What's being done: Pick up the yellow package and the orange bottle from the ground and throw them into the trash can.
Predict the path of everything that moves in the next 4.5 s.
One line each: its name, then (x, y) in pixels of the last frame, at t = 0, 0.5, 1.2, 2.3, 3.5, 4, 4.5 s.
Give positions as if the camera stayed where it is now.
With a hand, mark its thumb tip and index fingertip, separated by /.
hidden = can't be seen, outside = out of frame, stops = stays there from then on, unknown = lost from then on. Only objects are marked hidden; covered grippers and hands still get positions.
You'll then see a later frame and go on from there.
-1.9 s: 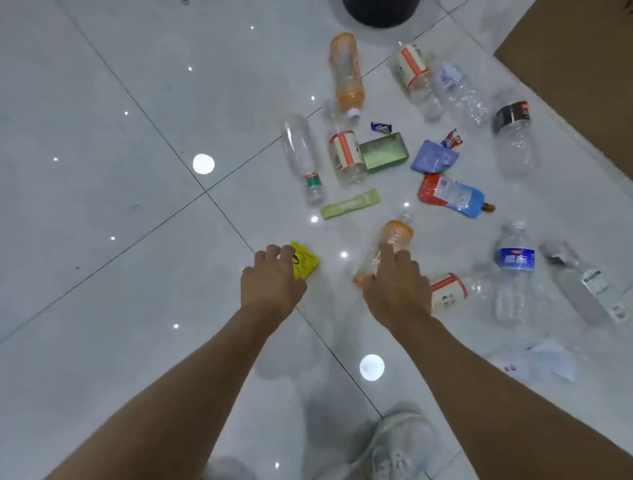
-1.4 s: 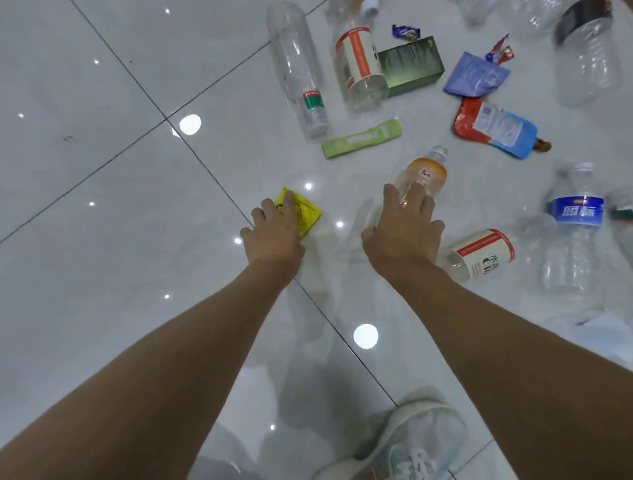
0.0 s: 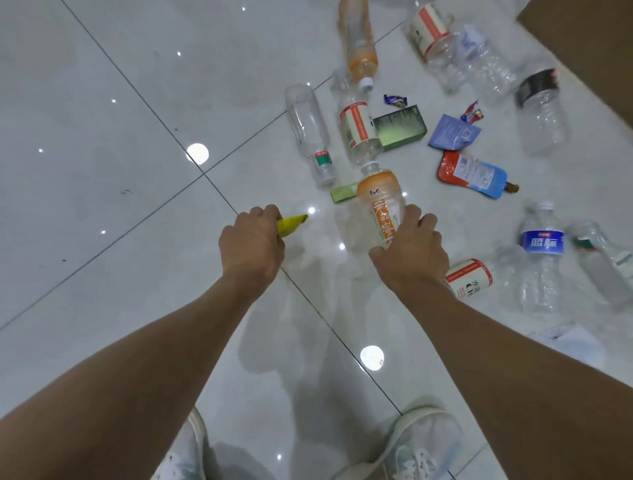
yellow packet: (290, 225) outside hidden hidden hidden hidden outside
orange-label bottle: (383, 210) outside hidden hidden hidden outside outside
left hand: (271, 231)/(272, 224) outside unknown

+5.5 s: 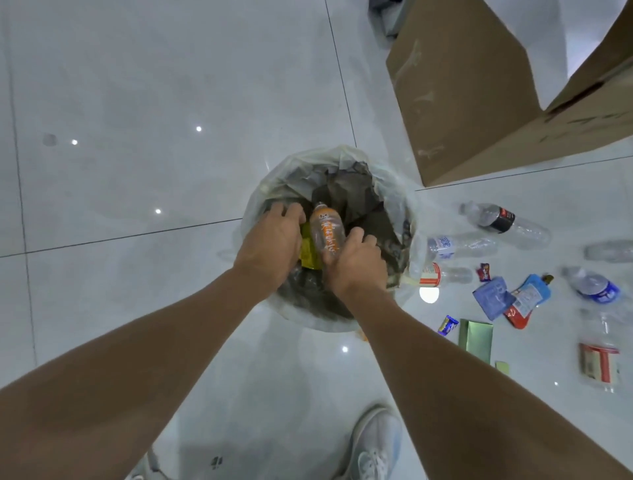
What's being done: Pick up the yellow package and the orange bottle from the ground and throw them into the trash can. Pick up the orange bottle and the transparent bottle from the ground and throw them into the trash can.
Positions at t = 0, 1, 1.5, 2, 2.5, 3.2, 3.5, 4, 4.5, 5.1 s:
yellow packet: (308, 247) hidden hidden hidden hidden hidden hidden (338, 254) (338, 254) hidden
orange-label bottle: (386, 332) (386, 332) (386, 332) (386, 332) (379, 328) (377, 337) (395, 328) (429, 329) (249, 222) (340, 238)
clear bottle with red and cream label: (456, 375) (456, 375) (456, 375) (456, 375) (456, 375) (462, 377) (474, 372) (510, 359) (444, 274) (442, 259)
left hand: (297, 229)/(301, 216) (454, 270)/(463, 261) (467, 339)/(464, 308) (413, 358)/(419, 320) (400, 352)/(396, 316) (396, 360)/(391, 327) (421, 355)/(407, 318) (466, 371)/(445, 315) (271, 254)/(236, 194) (354, 260)/(324, 223)
right hand: (327, 250)/(352, 233) (504, 319)/(513, 304) (536, 381)/(541, 360) (464, 356)/(470, 332) (454, 375)/(454, 343) (446, 375)/(447, 347) (457, 374)/(472, 341) (492, 365)/(527, 339) (422, 288)/(463, 271) (416, 266)/(452, 241)

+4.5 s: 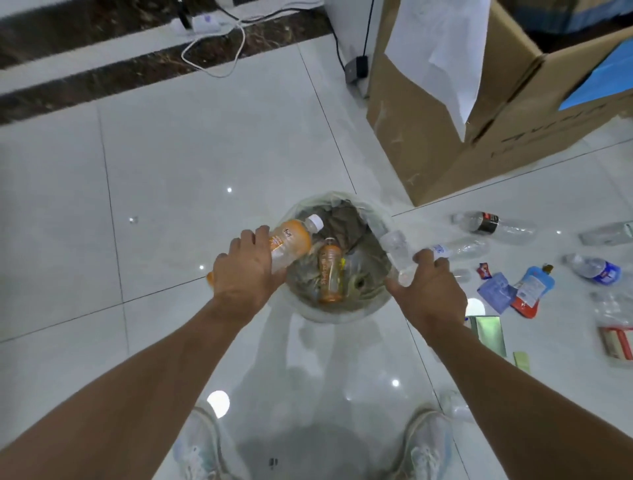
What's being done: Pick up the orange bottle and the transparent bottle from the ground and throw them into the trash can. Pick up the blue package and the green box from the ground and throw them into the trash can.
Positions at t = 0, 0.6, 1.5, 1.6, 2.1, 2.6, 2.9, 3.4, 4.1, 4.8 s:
orange-label bottle: (272, 251) (346, 258) (348, 286) stops
clear bottle with red and cream label: (410, 267) (415, 260) (333, 247) (331, 252) (316, 273) stops
small blue candy wrapper: (462, 322) (462, 322) (462, 322) (462, 322) (462, 322) (462, 322) (462, 322) (462, 322) (450, 326) (438, 330)
green box: (488, 335) (488, 335) (488, 335) (488, 335) (488, 335) (488, 335) (488, 335) (488, 335) (484, 330) (475, 333)
left hand: (287, 268)/(262, 235) (356, 272)/(330, 248) (271, 244)/(272, 236) (269, 246)/(270, 238) (264, 260)/(264, 255) (306, 256)/(299, 251) (397, 254)/(391, 246) (485, 310)/(486, 298) (464, 328)/(464, 311) (434, 334)/(439, 325)
right hand: (388, 276)/(417, 261) (392, 266)/(415, 244) (308, 248)/(334, 228) (304, 247)/(329, 229) (313, 262)/(329, 241) (371, 262)/(384, 248) (455, 283)/(466, 268) (548, 349)/(559, 337) (491, 344)/(508, 319) (476, 349)/(486, 321)

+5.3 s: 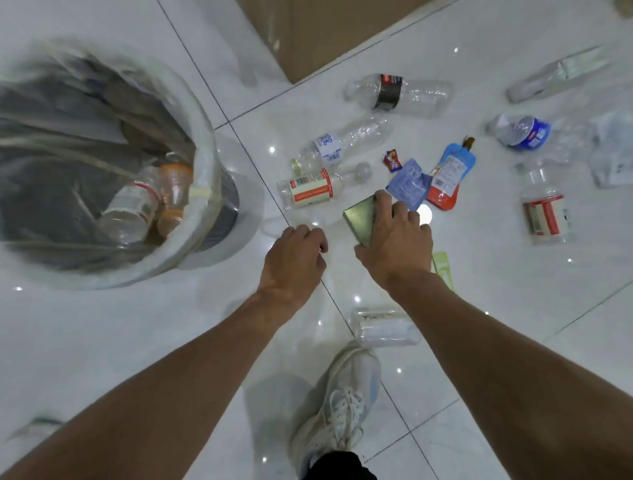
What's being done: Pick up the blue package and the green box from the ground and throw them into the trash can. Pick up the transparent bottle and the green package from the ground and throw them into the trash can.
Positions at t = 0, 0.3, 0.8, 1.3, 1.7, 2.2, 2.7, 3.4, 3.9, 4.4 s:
small blue candy wrapper: (256, 240) (170, 230) outside (16, 193) hidden hidden hidden hidden hidden hidden
green box: (366, 218) (340, 186) (107, 150) (151, 166) (160, 173) (152, 170) stops
left hand: (316, 252)/(323, 246) (281, 226)/(292, 209) outside (15, 202)/(26, 182) (48, 217)/(37, 175) outside (48, 172)/(54, 133) (396, 225)/(405, 192) (403, 262)/(406, 236) (422, 328)/(409, 284)
right hand: (357, 246)/(380, 197) (323, 224)/(358, 156) outside/(28, 90) (57, 193)/(91, 125) (75, 199)/(109, 141) (76, 199)/(108, 164) (194, 159)/(208, 110) (480, 270)/(502, 240) (446, 253)/(460, 233) (429, 259)/(443, 242)

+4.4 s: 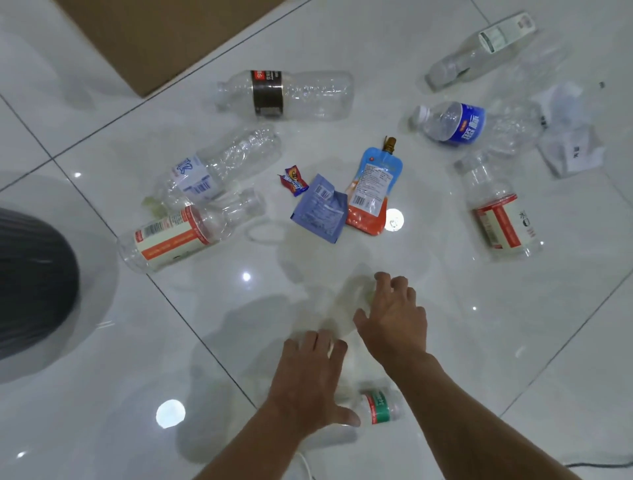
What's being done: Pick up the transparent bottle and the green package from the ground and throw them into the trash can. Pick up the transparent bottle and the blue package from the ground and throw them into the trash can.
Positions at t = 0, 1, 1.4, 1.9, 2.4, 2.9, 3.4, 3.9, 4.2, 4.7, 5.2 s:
clear bottle with green neck label: (336, 408) (313, 370) (232, 347) outside outside outside outside stops
long light-green sachet: (378, 321) (379, 349) (364, 365) (158, 360) outside outside outside stops
clear bottle with red and cream label: (185, 233) (185, 233) (185, 233) (185, 233) (185, 233) (185, 233) (185, 233) (185, 233) (185, 233) (185, 233) (194, 244)
left hand: (359, 413)/(339, 343) (319, 400)/(312, 347) (248, 382)/(218, 332) outside unknown
right hand: (359, 305)/(376, 278) (381, 325)/(395, 307) (354, 331)/(355, 325) outside/(18, 252) unknown

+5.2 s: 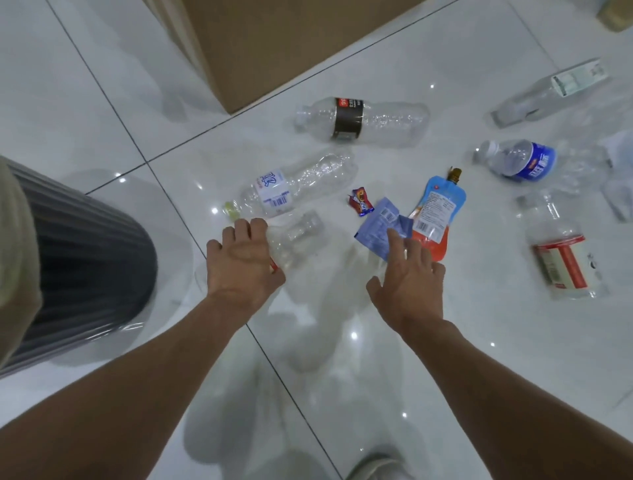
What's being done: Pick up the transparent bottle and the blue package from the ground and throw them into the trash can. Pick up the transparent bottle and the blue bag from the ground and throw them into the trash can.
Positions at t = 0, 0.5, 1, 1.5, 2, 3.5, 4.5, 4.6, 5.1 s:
clear bottle with red and cream label: (265, 253) (253, 274) (245, 289) (243, 264) outside outside hidden hidden hidden
flat blue-purple packet: (383, 229) (364, 261) (354, 301) (372, 256) (137, 137) outside outside hidden hidden
clear bottle with white-blue label and green cap: (293, 185) (293, 185) (293, 185) (293, 185) (293, 185) (293, 185) (293, 185) (293, 185) (291, 223)
left hand: (275, 268)/(258, 231) (269, 288)/(251, 246) (255, 301)/(237, 261) (259, 299)/(215, 223) unknown
right hand: (377, 274)/(394, 228) (361, 293)/(368, 253) (347, 319)/(367, 275) (364, 287)/(402, 207) outside outside (454, 257)/(475, 209) (438, 251)/(458, 208) (401, 253)/(419, 211)

